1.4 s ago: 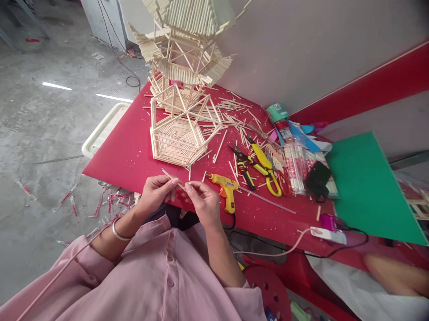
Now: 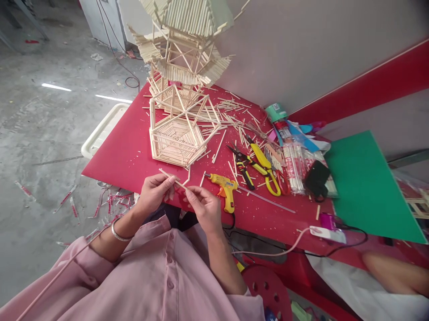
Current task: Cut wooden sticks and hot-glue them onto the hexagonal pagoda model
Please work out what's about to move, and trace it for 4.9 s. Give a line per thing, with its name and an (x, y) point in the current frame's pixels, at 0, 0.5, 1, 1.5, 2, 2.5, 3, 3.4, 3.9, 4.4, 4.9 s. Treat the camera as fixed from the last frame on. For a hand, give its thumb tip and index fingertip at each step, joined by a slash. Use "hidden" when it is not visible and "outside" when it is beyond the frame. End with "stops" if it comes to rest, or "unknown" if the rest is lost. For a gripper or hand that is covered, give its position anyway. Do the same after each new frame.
long wooden stick: (173, 179) (171, 178) (173, 180) (174, 182) (175, 186) (176, 186) (177, 187) (176, 189) (174, 189) (173, 189) (169, 190)
short wooden stick piece: (186, 182) (182, 182) (179, 187) (178, 193) (176, 198) (177, 200) (177, 199) (176, 202) (172, 201) (172, 202) (167, 203)
short wooden stick piece: hidden hidden (194, 192) (190, 193) (192, 185) (191, 177) (186, 176) (182, 172) (181, 176) (180, 177) (175, 178)
left hand: (176, 177)/(178, 186) (173, 175)/(172, 174) (176, 175)/(171, 179) (179, 179)/(175, 179) (181, 182)/(177, 181) (183, 182)/(178, 180) (183, 181)/(179, 181) (181, 178)/(179, 181) (180, 178)/(179, 178) (179, 177)/(177, 184) (174, 177)/(172, 182)
right hand: (187, 191)/(186, 189) (183, 189)/(180, 189) (213, 193)/(208, 190) (190, 190)/(191, 188) (195, 183)/(192, 178) (194, 180)/(187, 175) (189, 174)/(184, 172) (185, 172)/(178, 171) (186, 177)/(179, 172) (183, 178)/(177, 176) (186, 182)/(184, 173)

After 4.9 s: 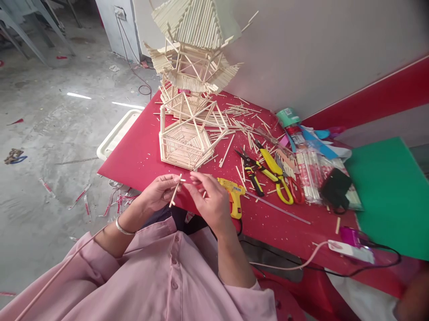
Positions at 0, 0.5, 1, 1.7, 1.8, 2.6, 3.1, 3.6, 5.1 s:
long wooden stick: (176, 191) (179, 192) (179, 193) (180, 194) (179, 194) (180, 175) (179, 170) stops
short wooden stick piece: (173, 203) (175, 204) (176, 204) (177, 204) (177, 205) (189, 179) (190, 170) stops
yellow hot glue gun: (233, 190) (233, 190) (233, 190) (233, 190) (233, 190) (233, 190) (233, 190) (233, 190) (280, 201)
left hand: (181, 179)/(179, 184) (184, 181)/(182, 185) (186, 182)/(183, 187) (188, 180)/(184, 188) (188, 181)/(183, 189) (178, 168)/(172, 173) (177, 164)/(170, 169) (180, 166)/(177, 172) (178, 166)/(178, 169)
right hand: (192, 184)/(191, 176) (204, 192)/(202, 187) (191, 182)/(186, 182) (191, 180)/(186, 180) (192, 181)/(187, 181) (186, 185)/(183, 186) (191, 177)/(187, 180) (194, 176)/(190, 178) (249, 203)/(273, 196)

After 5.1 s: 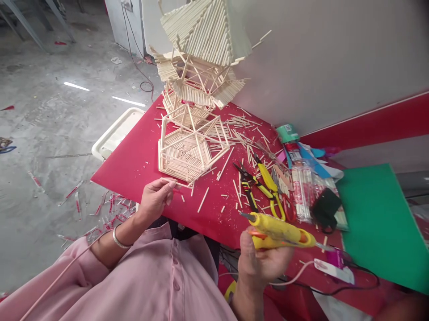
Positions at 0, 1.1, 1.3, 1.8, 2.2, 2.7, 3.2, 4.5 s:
short wooden stick piece: (190, 184) (189, 183) (189, 183) (184, 180) stops
yellow hot glue gun: (276, 232) (245, 206) (230, 197) (217, 188) (216, 188) (212, 189) (212, 190) (216, 193)
left hand: (176, 182)/(176, 183) (174, 180)/(175, 184) (173, 179)/(174, 185) (169, 177)/(171, 185) stops
right hand: (245, 228)/(269, 222) (225, 205)/(245, 203) (219, 201)/(238, 192) (214, 195)/(221, 187) (214, 196)/(223, 183) (214, 193)/(222, 181) (214, 194)/(221, 183) (214, 196)/(226, 185)

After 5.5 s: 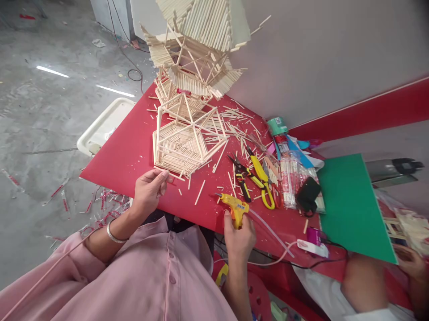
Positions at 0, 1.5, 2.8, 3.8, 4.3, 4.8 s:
left hand: (169, 171)/(167, 178) (173, 167)/(170, 177) (174, 168)/(171, 178) (175, 168)/(174, 178) (175, 171)/(173, 181) (176, 176)/(174, 185)
right hand: (228, 210)/(234, 215) (189, 178)/(187, 176) stops

